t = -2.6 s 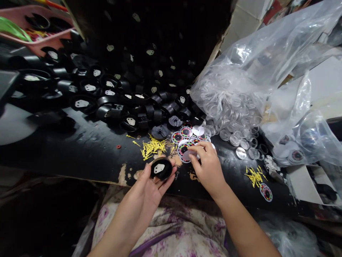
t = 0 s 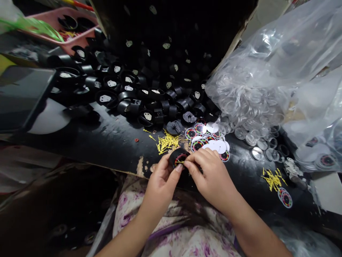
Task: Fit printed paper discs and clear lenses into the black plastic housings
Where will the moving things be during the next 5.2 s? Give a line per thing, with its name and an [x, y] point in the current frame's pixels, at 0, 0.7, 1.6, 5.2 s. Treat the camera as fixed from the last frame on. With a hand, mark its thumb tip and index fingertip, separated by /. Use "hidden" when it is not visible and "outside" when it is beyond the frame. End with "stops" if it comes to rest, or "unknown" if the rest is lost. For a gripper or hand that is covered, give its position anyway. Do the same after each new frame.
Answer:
left hand: [181, 163]/[181, 154] [182, 171]/[180, 159] unknown
right hand: [186, 162]/[187, 168] [186, 169]/[193, 179] [218, 142]/[218, 145] unknown

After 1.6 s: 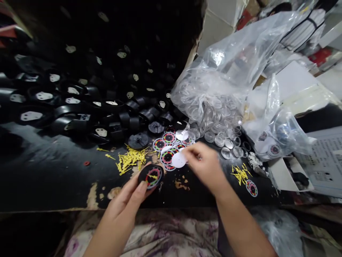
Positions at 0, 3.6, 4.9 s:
clear plastic bag of lenses: [216, 84] hidden [227, 88]

